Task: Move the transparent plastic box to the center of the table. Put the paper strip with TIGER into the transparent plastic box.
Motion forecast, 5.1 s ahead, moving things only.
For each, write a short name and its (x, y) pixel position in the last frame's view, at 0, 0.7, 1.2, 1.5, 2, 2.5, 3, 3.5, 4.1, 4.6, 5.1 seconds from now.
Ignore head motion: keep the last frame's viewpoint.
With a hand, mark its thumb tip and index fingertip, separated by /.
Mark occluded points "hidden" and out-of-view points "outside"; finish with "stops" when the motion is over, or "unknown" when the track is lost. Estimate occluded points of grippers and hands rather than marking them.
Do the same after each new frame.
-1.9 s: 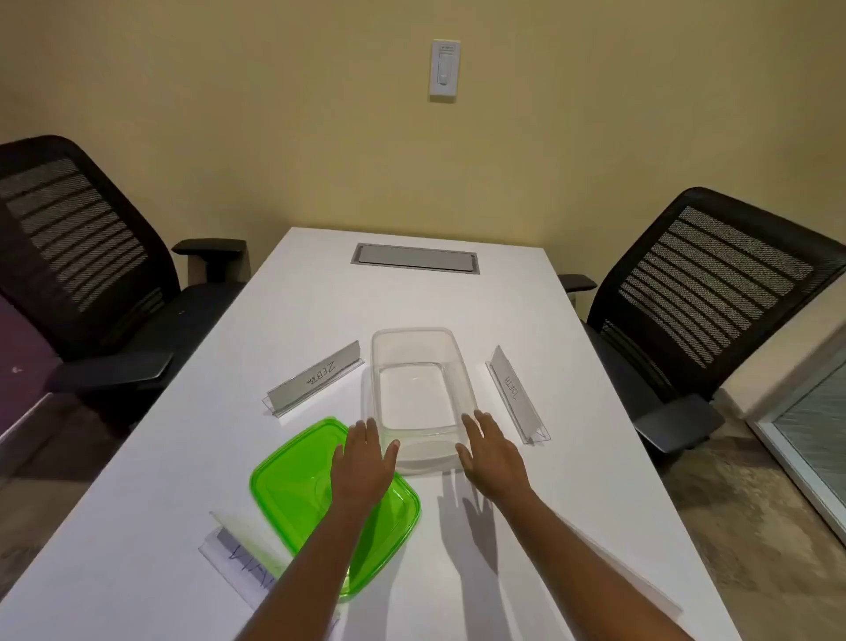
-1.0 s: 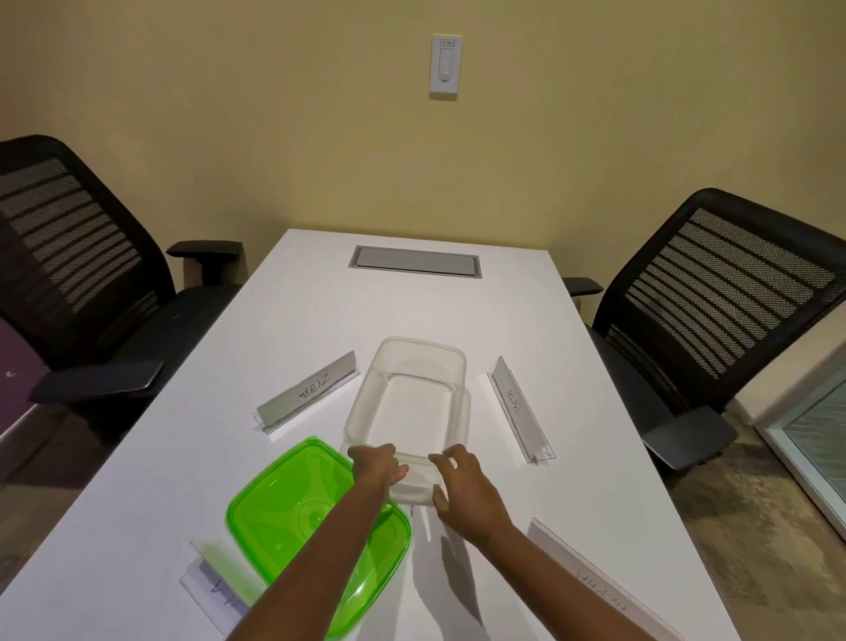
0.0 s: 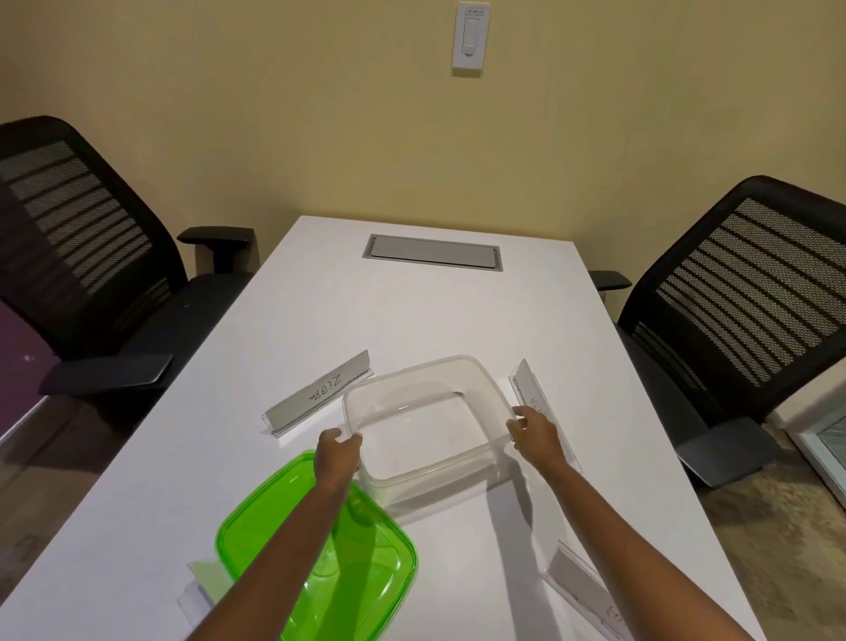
transparent plastic box: (427, 427) (443, 438) stops
green plastic lid: (320, 552) (320, 552) (316, 569) (321, 552) stops
paper strip with TIGER: (205, 589) (205, 589) (205, 589) outside outside (191, 600) (255, 534) (329, 493) (434, 400) (444, 404) (446, 419)
left hand: (355, 436)/(340, 430) (353, 453)/(352, 444) (267, 547)/(256, 510) (223, 611)/(205, 610) outside (195, 615)/(204, 607) (245, 547)/(262, 518) (283, 469)/(280, 456) (365, 403)/(367, 373) (377, 390)/(381, 385) (385, 413)/(394, 409)
right hand: (514, 425)/(514, 415) (521, 457)/(533, 435) (399, 559)/(382, 542) (297, 628)/(298, 617) outside (267, 614)/(276, 588) (284, 545)/(282, 562) (389, 520)/(379, 500) (485, 414)/(472, 377) (487, 415)/(477, 386) (487, 430)/(477, 402)

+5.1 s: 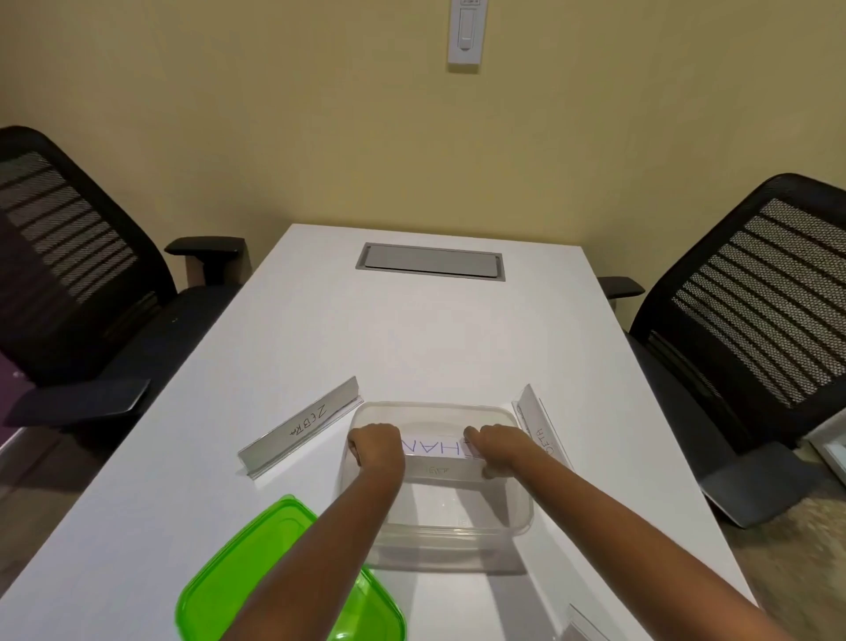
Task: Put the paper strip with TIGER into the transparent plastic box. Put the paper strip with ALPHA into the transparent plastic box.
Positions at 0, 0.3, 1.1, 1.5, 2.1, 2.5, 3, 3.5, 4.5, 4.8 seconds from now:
paper strip with ALPHA: (582, 626) (582, 626) (582, 626) (582, 626) outside outside (581, 583) (528, 572) (465, 492) (438, 463)
left hand: (372, 452)/(383, 445) (368, 451)/(380, 447) (378, 444)/(386, 431) (487, 516)/(509, 501) outside/(563, 634) outside/(552, 597) outside/(549, 601) outside/(491, 572) (419, 519)/(436, 449) (389, 476)/(411, 427)
right hand: (487, 470)/(476, 436) (487, 468)/(474, 439) (482, 439)/(463, 418) (569, 480)/(556, 468) outside (649, 635)/(645, 640) (621, 602)/(617, 592) (629, 567)/(643, 516) (521, 521)/(506, 450) (485, 483)/(476, 425)

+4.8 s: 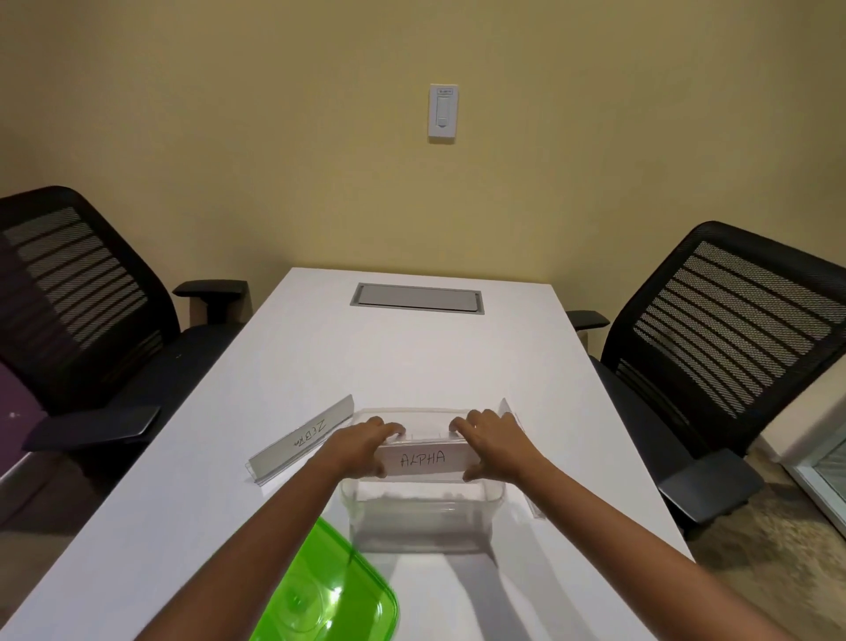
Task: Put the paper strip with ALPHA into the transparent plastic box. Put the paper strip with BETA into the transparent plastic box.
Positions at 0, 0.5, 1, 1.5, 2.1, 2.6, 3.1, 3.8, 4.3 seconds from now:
paper strip with ALPHA: (424, 459) (423, 489) (421, 509) (422, 505) stops
paper strip with BETA: (514, 423) (514, 423) (514, 423) (514, 423) (523, 448) (522, 463) (541, 508) (574, 506) (558, 445)
left hand: (383, 468)/(401, 429) (374, 494)/(395, 464) (377, 499)/(389, 484) (403, 488)/(399, 473) (538, 495)/(553, 470) (529, 531)/(514, 518) (518, 535)/(515, 525) (554, 544)/(546, 507) (518, 466)/(498, 446)
right hand: (464, 472)/(456, 425) (462, 498)/(451, 455) (463, 497)/(453, 480) (464, 484)/(450, 465) (543, 476)/(551, 464) (550, 501)/(544, 500) (534, 577)/(533, 585) (579, 514)/(575, 508) (561, 461)/(568, 463)

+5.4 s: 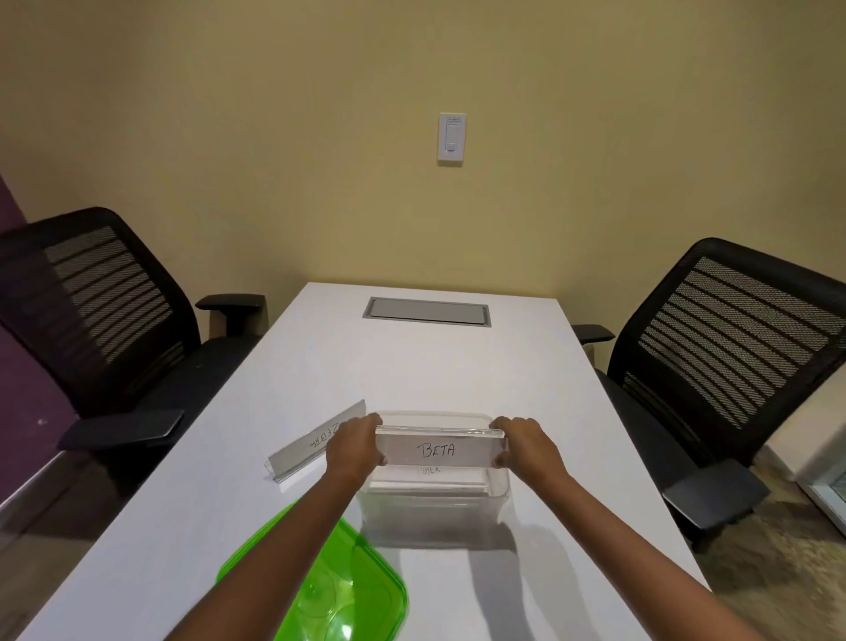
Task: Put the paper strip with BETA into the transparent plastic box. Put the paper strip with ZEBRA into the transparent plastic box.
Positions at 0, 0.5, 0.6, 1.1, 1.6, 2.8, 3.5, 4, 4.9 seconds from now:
paper strip with BETA: (438, 448) (431, 447) (430, 448) (432, 460) (430, 469) stops
paper strip with ZEBRA: (313, 441) (313, 441) (313, 441) (313, 441) (313, 441) (313, 441) (320, 441) (323, 443) (367, 372)
left hand: (382, 457)/(376, 418) (364, 433)/(371, 425) (363, 434)/(370, 428) (372, 504)/(381, 477) (370, 447)/(377, 449) (352, 464)/(343, 441) (272, 468)/(268, 462) (275, 457)/(281, 469) (331, 431)/(342, 432)
right hand: (500, 455)/(494, 421) (504, 433)/(491, 423) (501, 431)/(487, 425) (497, 442)/(485, 441) (489, 449)/(481, 451) (409, 420)/(406, 425) (301, 505)/(310, 483) (301, 505)/(316, 479) (327, 419)/(327, 433)

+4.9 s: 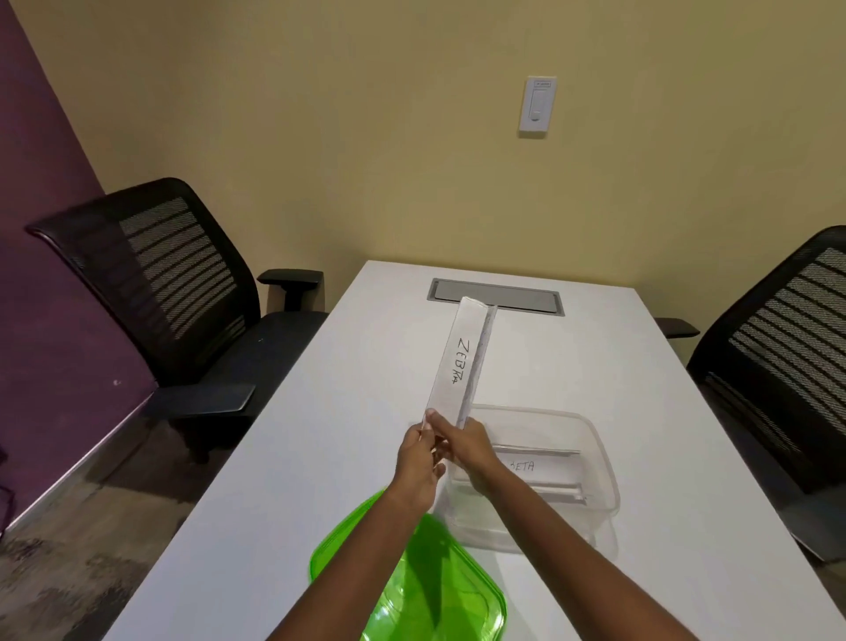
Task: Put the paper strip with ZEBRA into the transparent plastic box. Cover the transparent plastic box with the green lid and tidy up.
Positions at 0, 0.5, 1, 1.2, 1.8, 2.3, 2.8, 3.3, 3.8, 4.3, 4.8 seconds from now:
green plastic lid: (412, 582) (412, 582) (412, 582) (412, 582) (412, 582) (412, 582) (412, 582) (412, 582) (412, 582) (404, 602) (358, 557)
paper strip with ZEBRA: (460, 363) (473, 403) (522, 436) (525, 447) (520, 469) (515, 492) (516, 501) (517, 509) stops
left hand: (427, 426)/(443, 429) (498, 426)/(492, 433) (478, 442)/(454, 389) (475, 449)/(469, 413) (454, 453)/(461, 444) (452, 464)/(459, 465) (454, 531)/(465, 508) (463, 511)/(460, 471) (430, 544)/(401, 511) (429, 597)/(404, 568) (424, 527)/(407, 520)
right hand: (424, 413)/(423, 427) (517, 432)/(513, 439) (591, 466)/(582, 454) (595, 473)/(583, 431) (587, 480)/(573, 449) (579, 492)/(566, 474) (572, 495)/(557, 484) (563, 466)/(553, 464) (511, 562)/(494, 549) (506, 595)/(490, 581) (433, 544)/(438, 553)

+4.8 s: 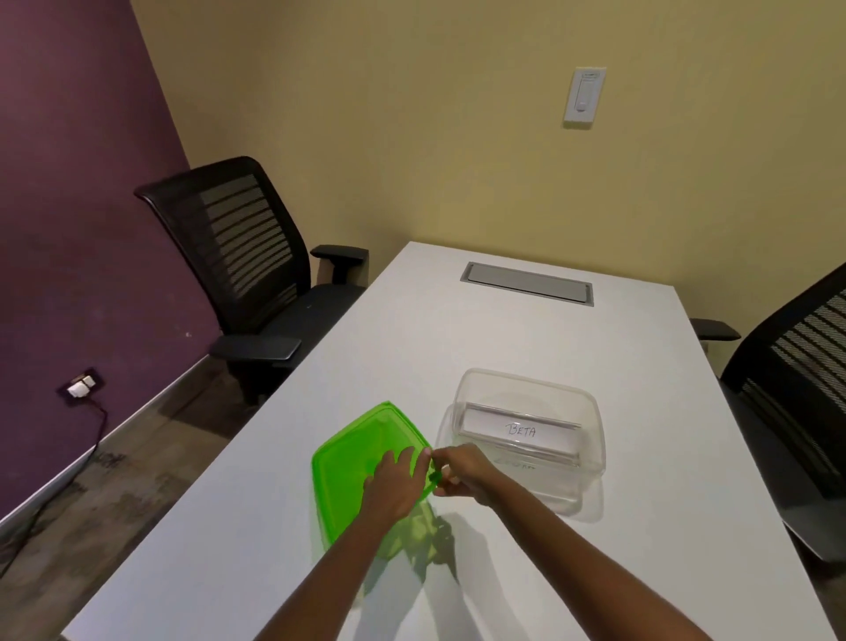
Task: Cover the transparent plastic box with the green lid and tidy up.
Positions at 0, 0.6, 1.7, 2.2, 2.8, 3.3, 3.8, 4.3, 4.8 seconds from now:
transparent plastic box: (526, 434) (526, 434) (526, 434) (526, 434) (526, 434) (526, 434) (527, 466) stops
green plastic lid: (370, 472) (440, 351) (536, 409) (525, 411) (524, 421) stops
left hand: (425, 453)/(413, 450) (432, 368)/(431, 344) (465, 377)/(471, 369) (460, 372)/(470, 371) (459, 386)/(471, 387) (459, 411)/(456, 419) (461, 433)/(459, 432) (459, 439)/(456, 437) (455, 440)/(457, 436)
right hand: (431, 466)/(433, 471) (462, 351)/(456, 353) (606, 426)/(611, 434) (595, 430)/(607, 436) (597, 446)/(608, 448) (597, 457)/(600, 462) (597, 461)/(598, 469) (595, 462)/(602, 467) (588, 459)/(606, 472)

